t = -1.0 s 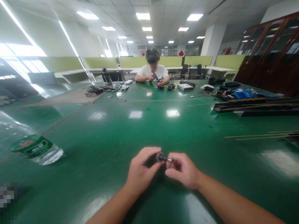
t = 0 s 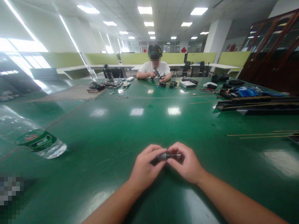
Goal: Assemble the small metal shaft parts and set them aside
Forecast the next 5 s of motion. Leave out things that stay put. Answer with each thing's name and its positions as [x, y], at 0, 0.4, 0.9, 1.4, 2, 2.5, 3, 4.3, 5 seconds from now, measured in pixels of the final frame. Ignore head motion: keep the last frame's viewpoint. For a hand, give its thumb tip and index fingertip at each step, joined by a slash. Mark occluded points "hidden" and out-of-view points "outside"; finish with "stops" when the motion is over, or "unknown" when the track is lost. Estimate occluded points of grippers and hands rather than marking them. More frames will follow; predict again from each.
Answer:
small metal shaft assembly: [166, 156] [166, 157] [166, 157] [165, 157] [164, 155] [162, 154] [160, 152] hidden hidden
left hand: [164, 159]/[168, 152] [164, 160]/[168, 152] [165, 160]/[169, 152] [165, 159]/[168, 152] [163, 158]/[166, 151] [162, 157]/[164, 150] [160, 156]/[162, 149] unknown
right hand: [170, 160]/[168, 155] [170, 160]/[169, 158] [170, 159]/[170, 158] [169, 160]/[170, 157] [170, 157]/[172, 157] [172, 156]/[173, 156] [172, 155]/[174, 154] [178, 144]/[183, 156] [167, 151]/[173, 159]

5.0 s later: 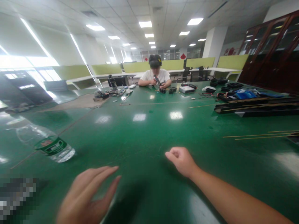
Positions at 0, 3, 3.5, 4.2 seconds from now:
right hand: [166, 153]/[172, 162] [164, 163]/[168, 167] [164, 162]/[168, 166] [164, 163]/[163, 153]

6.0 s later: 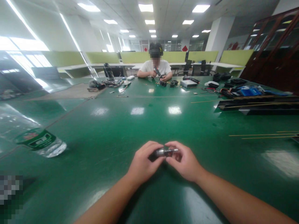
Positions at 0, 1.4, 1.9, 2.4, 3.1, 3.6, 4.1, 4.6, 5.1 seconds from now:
small metal shaft assembly: [164, 152] [167, 154] [165, 153] [165, 152] [162, 150] [160, 148] [147, 137] [121, 143] hidden
left hand: [163, 156]/[165, 150] [166, 160]/[167, 151] [165, 158]/[166, 149] [164, 157]/[166, 148] [162, 155]/[162, 146] [160, 152]/[160, 143] [150, 140]/[144, 139] [130, 149]/[125, 140] unknown
right hand: [168, 160]/[165, 147] [170, 157]/[171, 156] [170, 156]/[172, 156] [169, 155]/[172, 155] [170, 153]/[173, 153] [173, 149]/[175, 152] [181, 139]/[179, 152] [180, 140]/[177, 153] [179, 141]/[177, 154]

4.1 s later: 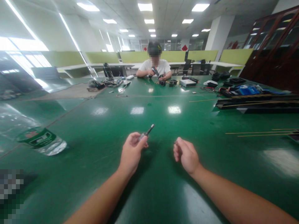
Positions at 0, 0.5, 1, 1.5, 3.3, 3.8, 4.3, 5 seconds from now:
small metal shaft assembly: [145, 135] [119, 141] hidden hidden hidden hidden hidden hidden
small metal shaft assembly: hidden hidden hidden hidden hidden hidden [88, 153] [158, 151]
left hand: [147, 138]/[142, 137] [128, 147]/[123, 138] unknown
right hand: [177, 137]/[176, 150] [177, 138]/[174, 150] [176, 139]/[174, 152] [167, 148]/[172, 158] [160, 159]/[165, 165] [160, 160]/[165, 166] [159, 161]/[163, 162] [162, 163]/[168, 163]

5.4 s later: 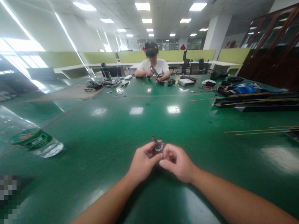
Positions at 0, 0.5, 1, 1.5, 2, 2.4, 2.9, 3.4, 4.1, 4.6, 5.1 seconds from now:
small metal shaft assembly: [158, 146] [159, 144] [156, 145] [160, 150] [161, 152] [160, 150] [157, 144] [158, 149] [160, 146] [162, 150] [162, 151]
left hand: [165, 155]/[163, 143] [164, 152]/[162, 142] [157, 151]/[160, 141] [156, 152]/[159, 148] [155, 153]/[161, 149] [156, 152]/[159, 149] [160, 150]/[159, 142] [161, 152]/[159, 145] [161, 152]/[160, 143] [161, 154]/[163, 146] [160, 155]/[163, 147]
right hand: [160, 164]/[166, 160] [163, 154]/[170, 158] [166, 152]/[167, 143] [165, 155]/[164, 144] [164, 155]/[162, 149] [165, 156]/[163, 148] [165, 157]/[162, 148] [164, 155]/[162, 146] [166, 155]/[164, 141] [165, 155]/[163, 149] [163, 154]/[163, 151]

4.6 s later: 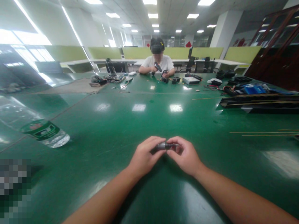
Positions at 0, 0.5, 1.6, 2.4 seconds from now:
right hand: [169, 151]/[167, 145] [166, 151]/[167, 148] [167, 149]/[170, 147] [172, 141]/[174, 145]

